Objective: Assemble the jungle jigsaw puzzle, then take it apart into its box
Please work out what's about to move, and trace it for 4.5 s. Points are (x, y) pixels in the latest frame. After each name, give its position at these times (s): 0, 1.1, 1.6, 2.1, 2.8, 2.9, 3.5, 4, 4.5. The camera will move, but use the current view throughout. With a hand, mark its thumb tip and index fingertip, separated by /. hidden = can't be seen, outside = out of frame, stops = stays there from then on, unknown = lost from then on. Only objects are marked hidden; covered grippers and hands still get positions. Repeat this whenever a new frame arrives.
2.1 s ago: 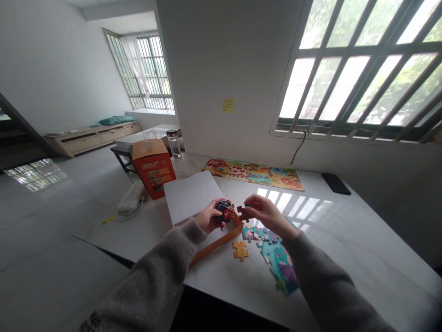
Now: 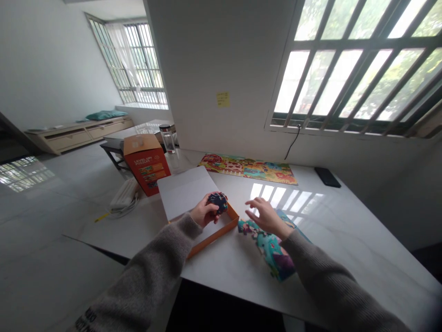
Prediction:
stack of jigsaw pieces: (218, 203) (221, 205) (216, 204) (220, 207) (219, 205) (218, 203) (221, 208) (227, 211) (229, 215)
left hand: (220, 209)/(219, 194) (219, 208)/(220, 197) (225, 207)/(216, 197) (221, 215)/(222, 201) (224, 210)/(218, 198) (225, 207)/(218, 198) (230, 214)/(226, 205) (230, 216)/(226, 209) (230, 225)/(233, 210)
right hand: (247, 213)/(244, 207) (231, 200)/(232, 201) (245, 191)/(243, 187) (250, 207)/(246, 196) (243, 198)/(244, 198) (240, 198)/(241, 198) (225, 203)/(224, 202) (245, 207)/(242, 204) (245, 211)/(238, 212)

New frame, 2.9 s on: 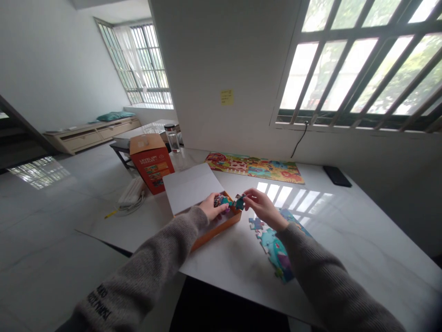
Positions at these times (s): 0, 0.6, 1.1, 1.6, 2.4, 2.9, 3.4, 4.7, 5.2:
stack of jigsaw pieces: (221, 202) (224, 207) (231, 210) (232, 214) (229, 216) (225, 220) (223, 219) (231, 212) (228, 212)
left hand: (229, 206)/(222, 197) (233, 214)/(229, 204) (233, 215)/(230, 208) (234, 224)/(236, 209) (227, 226)/(232, 209) (220, 234)/(228, 209) (219, 231)/(226, 216) (233, 226)/(226, 202) (230, 221)/(223, 207)
right hand: (243, 198)/(244, 198) (228, 202)/(227, 201) (248, 206)/(245, 203) (248, 210)/(242, 212) (258, 227)/(255, 218) (239, 216)/(234, 215) (233, 217)/(231, 218) (238, 224)/(235, 200) (241, 224)/(234, 201)

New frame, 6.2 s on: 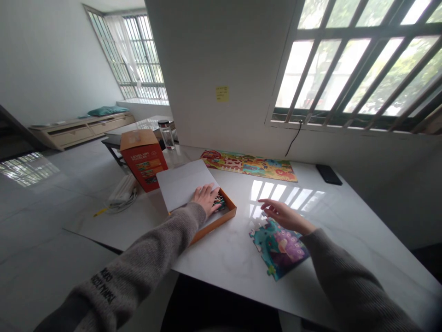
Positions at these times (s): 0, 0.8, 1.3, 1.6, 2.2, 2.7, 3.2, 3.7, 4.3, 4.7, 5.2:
stack of jigsaw pieces: hidden hidden hidden hidden hidden (256, 226) (254, 221) (252, 220) (256, 222) (256, 223) (266, 210)
partly assembled jungle puzzle: (280, 243) (280, 243) (280, 243) (280, 243) (280, 243) (287, 239) (302, 244) stops
left hand: (219, 204)/(220, 190) (224, 210)/(225, 195) (264, 245)/(258, 234) (263, 247)/(260, 228) (262, 234)/(264, 222) (257, 218)/(253, 214) (256, 215)/(252, 211) (254, 214)/(250, 212) (261, 225)/(255, 218) (259, 223)/(254, 217) (267, 210)/(265, 203)
right hand: (265, 209)/(258, 202) (274, 217)/(262, 212) (272, 216)/(266, 213) (274, 231)/(261, 226) (273, 229)/(270, 229) (271, 227)/(265, 224) (257, 233)/(257, 226) (257, 232)/(262, 236) (289, 214)/(279, 207) (280, 218)/(273, 212) (282, 213)/(278, 200)

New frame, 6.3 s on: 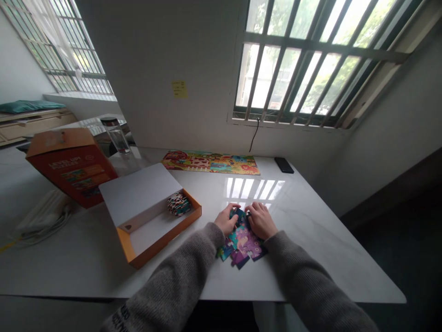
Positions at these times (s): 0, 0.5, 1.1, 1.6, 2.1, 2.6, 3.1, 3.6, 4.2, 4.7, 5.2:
stack of jigsaw pieces: (238, 216) (238, 216) (235, 215) (239, 214) (233, 212) (224, 205) (223, 206) (231, 210) (235, 212) (227, 209) (229, 213)
left hand: (239, 217)/(241, 208) (238, 217)/(240, 208) (243, 219)/(242, 209) (243, 210)/(243, 204) (235, 201)/(236, 200) (228, 204)/(226, 198) (228, 203)/(225, 198) (237, 204)/(234, 202) (241, 208)/(239, 204) (230, 206)/(228, 199) (233, 201)/(233, 202)
right hand: (251, 216)/(246, 214) (258, 210)/(258, 211) (258, 198)/(256, 196) (252, 194)/(252, 187) (241, 201)/(240, 200) (238, 224)/(233, 206) (247, 208)/(247, 207) (244, 200)/(246, 198) (244, 202)/(240, 198) (242, 238)/(245, 230) (237, 212)/(236, 215)

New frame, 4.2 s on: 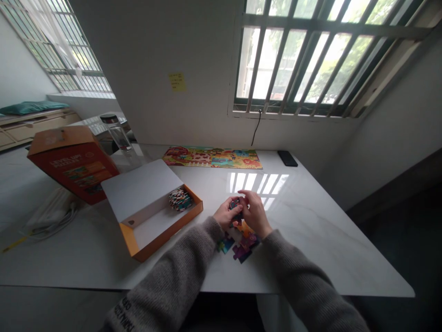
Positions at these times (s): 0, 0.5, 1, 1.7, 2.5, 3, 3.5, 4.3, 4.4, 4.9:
stack of jigsaw pieces: (236, 207) (228, 204) (230, 208) (226, 198) (235, 207) (230, 204) (237, 210) (234, 208) (234, 208) (228, 203)
dark blue jigsaw piece: hidden hidden hidden hidden hidden hidden (263, 234) (256, 218) (249, 209) hidden
left hand: (241, 203)/(240, 199) (231, 201)/(229, 194) (233, 196)/(234, 197) (227, 198)/(224, 190) (242, 210)/(238, 199) (236, 205)/(233, 196) (239, 202)/(238, 200) (237, 206)/(236, 198) (237, 203)/(236, 198) (229, 199)/(227, 191)
right hand: (245, 197)/(241, 193) (244, 232)/(246, 224) (237, 207)/(237, 210) (236, 229)/(233, 212) (244, 203)/(245, 203) (257, 243)/(255, 235) unknown

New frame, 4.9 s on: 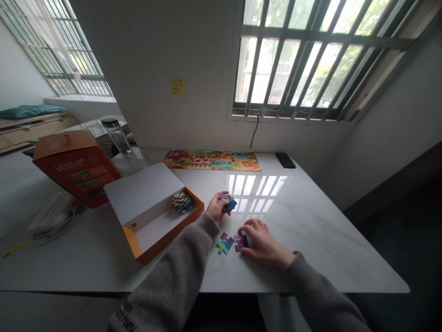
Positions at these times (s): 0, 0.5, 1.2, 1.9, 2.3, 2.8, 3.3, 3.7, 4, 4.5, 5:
orange puzzle box with white lid: (155, 212) (155, 212) (155, 212) (155, 212) (155, 212) (155, 212) (155, 212) (155, 212) (155, 212) (164, 213) (179, 200)
stack of jigsaw pieces: (229, 204) (231, 208) (226, 202) (222, 212) (170, 206) (171, 206) (163, 209) (164, 208) (166, 206) (165, 212) (165, 212)
purple jigsaw piece: (241, 243) (245, 210) hidden hidden hidden hidden hidden hidden hidden hidden hidden
teal and green jigsaw piece: (224, 243) (224, 243) (224, 242) (234, 218) hidden hidden hidden hidden hidden hidden hidden
left hand: (230, 200)/(228, 193) (233, 204)/(233, 197) (232, 199)/(228, 192) (231, 214)/(225, 204) (195, 210)/(194, 187) (189, 211)/(195, 196) (180, 222)/(176, 222) (181, 222)/(176, 224) (188, 223)/(185, 226) (135, 225)/(135, 217) (155, 208)/(159, 195)
right hand: (243, 247)/(241, 233) (247, 205)/(252, 207) (227, 251)/(220, 235) (239, 218)/(242, 214) (209, 199)/(205, 193) (206, 206)/(201, 204) (197, 209)/(195, 194) (195, 212)/(192, 195) (197, 211)/(193, 196) (204, 218)/(203, 217) (214, 219)/(210, 212)

